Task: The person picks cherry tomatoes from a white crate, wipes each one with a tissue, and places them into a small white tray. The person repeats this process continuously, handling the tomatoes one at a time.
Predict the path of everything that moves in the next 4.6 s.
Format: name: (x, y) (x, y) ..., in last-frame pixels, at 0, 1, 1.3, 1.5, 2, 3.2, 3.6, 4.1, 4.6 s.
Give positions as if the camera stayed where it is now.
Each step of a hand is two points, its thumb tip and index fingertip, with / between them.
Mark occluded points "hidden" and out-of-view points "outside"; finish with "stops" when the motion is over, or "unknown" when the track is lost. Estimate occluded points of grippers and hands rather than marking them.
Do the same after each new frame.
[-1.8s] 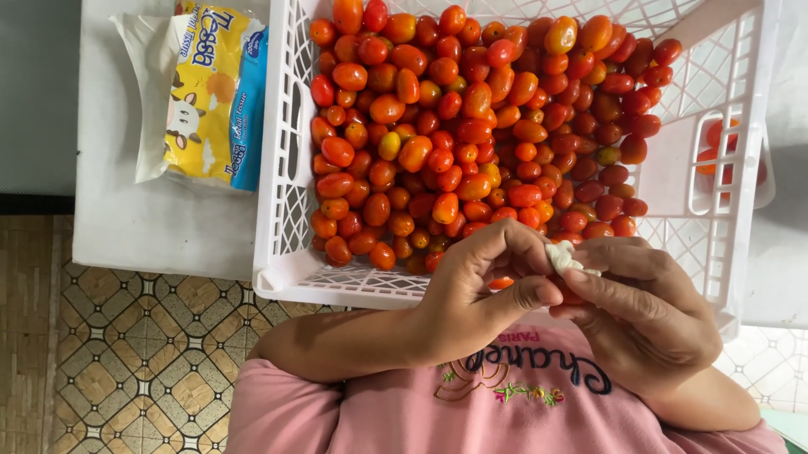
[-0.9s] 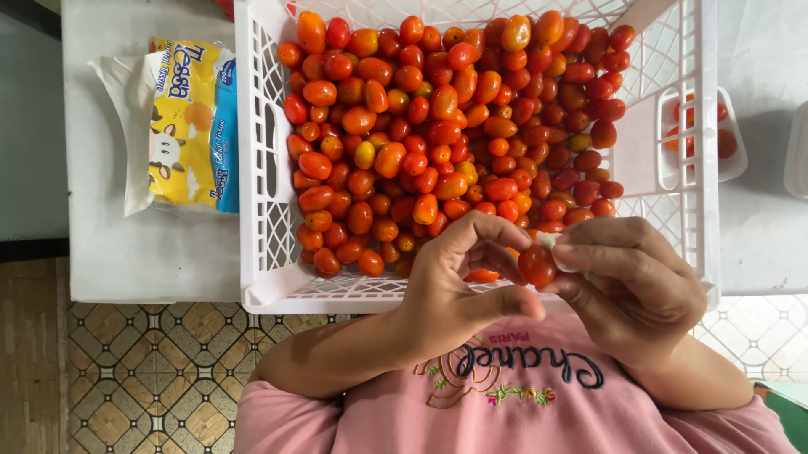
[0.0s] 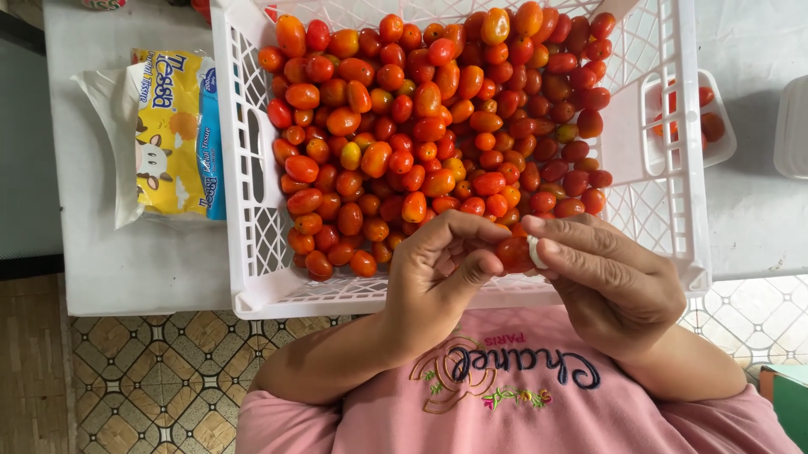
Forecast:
crumpled white tissue: (537, 251) (726, 158) (693, 164) (756, 166) hidden (540, 267) (564, 246) (548, 255) (593, 277)
red cherry tomato: (514, 253) (698, 133) hidden hidden hidden hidden hidden hidden hidden
red cherry tomato: hidden hidden hidden hidden hidden (511, 266) (527, 244) (523, 252) (560, 270)
left hand: (497, 260)/(500, 238) (502, 250)/(500, 234) (514, 246)/(518, 228) (472, 203)/(483, 187) (436, 122)/(444, 114) (490, 273)/(489, 252) (531, 279)/(522, 226) (526, 281)/(516, 247) (525, 291)/(486, 206)
right hand: (547, 267)/(542, 251) (704, 144)/(709, 129) (675, 136)/(677, 131) (768, 140)/(773, 125) unknown

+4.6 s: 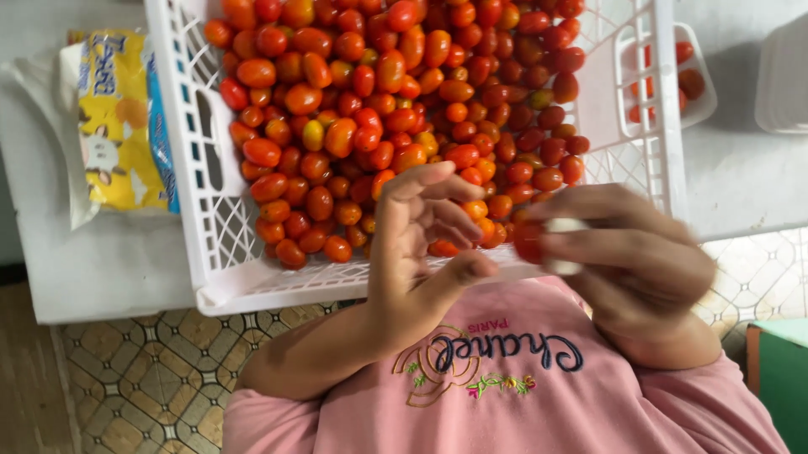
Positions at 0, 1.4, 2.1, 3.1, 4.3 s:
crumpled white tissue: (564, 245) (632, 125) hidden hidden outside
white plastic crate of tomatoes: (423, 120) (423, 120) (420, 85) (429, 69) (424, 81)
left hand: (491, 264)/(447, 176) (326, 91)/(318, 74) (251, 59)/(211, 15) (266, 58)/(216, 25) (515, 145)/(525, 92)
right hand: (575, 250)/(564, 242) (635, 128)/(628, 119) (672, 107)/(670, 88) (712, 136)/(692, 118) outside

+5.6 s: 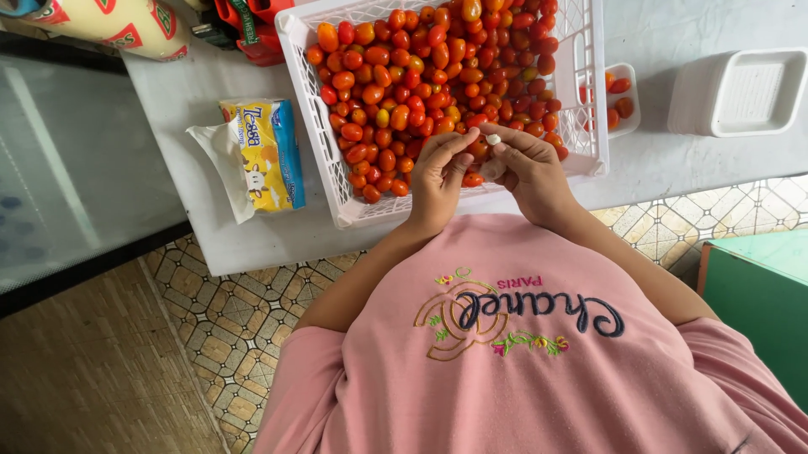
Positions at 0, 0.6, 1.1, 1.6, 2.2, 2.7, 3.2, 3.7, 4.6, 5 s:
crumpled white tissue: (495, 146) (651, 106) (628, 96) (655, 91) (608, 90) (473, 161) (488, 147) (497, 152) (648, 120) (675, 113)
red cherry tomato: (477, 148) (633, 108) (625, 87) stops
red cherry tomato: hidden hidden hidden hidden (499, 113) (491, 135) (483, 157) (491, 163) hidden hidden
left hand: (470, 153)/(473, 133) (482, 157)/(483, 149) (452, 153)/(454, 150) (447, 130)/(449, 117) (498, 121)/(494, 103) (478, 166)/(482, 152) (484, 159)/(486, 151) (490, 164)/(471, 138) (430, 137)/(423, 128) (447, 141)/(456, 113)
right hand: (499, 146)/(486, 126) (632, 99)/(631, 90) (622, 96)/(629, 81) (642, 93)/(649, 78) (607, 115)/(604, 81) (483, 154)/(464, 139) (499, 148)/(480, 132) (495, 160)/(484, 141) (634, 119)/(645, 113) (665, 112)/(671, 102)

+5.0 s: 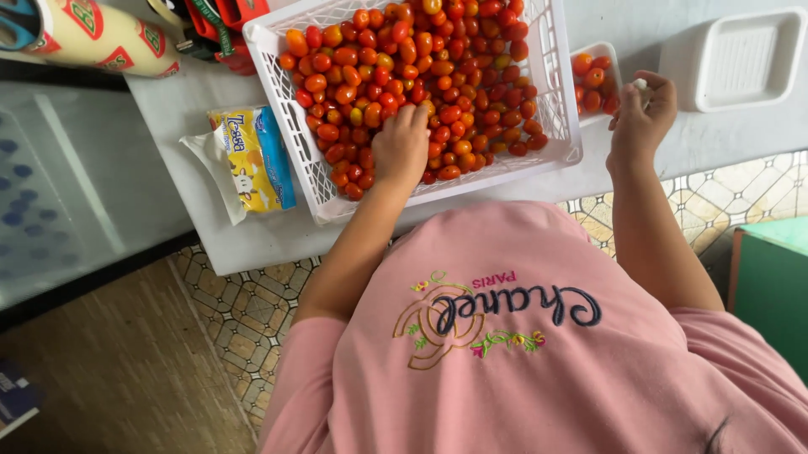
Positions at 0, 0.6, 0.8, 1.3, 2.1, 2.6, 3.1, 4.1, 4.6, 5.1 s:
crumpled white tissue: (641, 90) (497, 104) (482, 110) (439, 128) (439, 144) (467, 148) (518, 130) (594, 102) (604, 101) (675, 73)
orange-red cherry tomato: hidden (431, 126) (434, 130) (445, 144) (444, 154) (455, 150) (456, 161) hidden hidden hidden
left hand: (415, 134)/(420, 106) (438, 134)/(428, 115) (449, 140)/(448, 133) (439, 132)/(449, 132) (440, 142)/(444, 133) (468, 159)/(449, 134) (454, 154)/(442, 143) (418, 144)/(416, 136) (411, 142)/(411, 134) (463, 118)/(461, 99)
right hand: (631, 89)/(636, 78) (495, 107)/(484, 88) (431, 140)/(414, 126) (448, 127)/(425, 117) (443, 138)/(424, 133) (470, 126)/(457, 125) (458, 130)/(446, 145) (594, 105)/(598, 92) (597, 105)/(603, 93) (676, 80)/(684, 47)

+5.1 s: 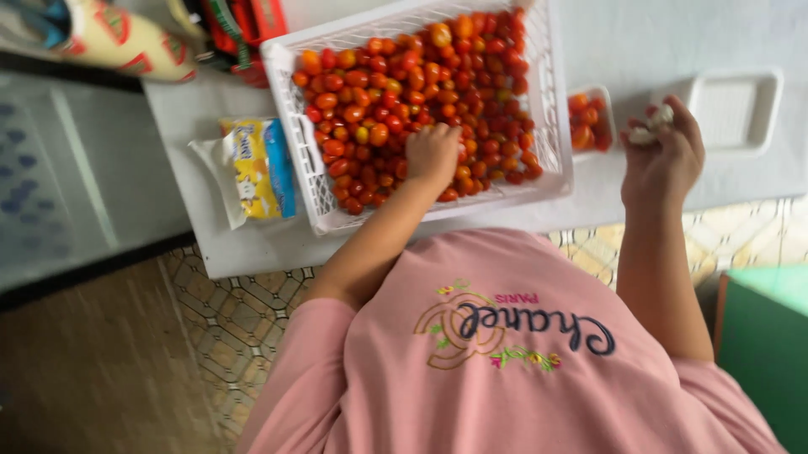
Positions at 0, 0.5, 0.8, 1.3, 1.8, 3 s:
crumpled white tissue: (654, 122) (493, 126) hidden hidden hidden (467, 151)
red cherry tomato: hidden (455, 143) (441, 165) (450, 156) (443, 179) (466, 173)
left hand: (458, 145)/(459, 128) (467, 144)/(459, 127) (448, 152)/(449, 141) (447, 157)/(453, 148) (458, 180)/(458, 170) (463, 178)/(458, 160)
right hand: (655, 128)/(662, 100) (498, 127)/(489, 113) (443, 156)/(423, 141) (458, 157)/(448, 136) (451, 178)/(433, 169) (477, 154)/(462, 145)

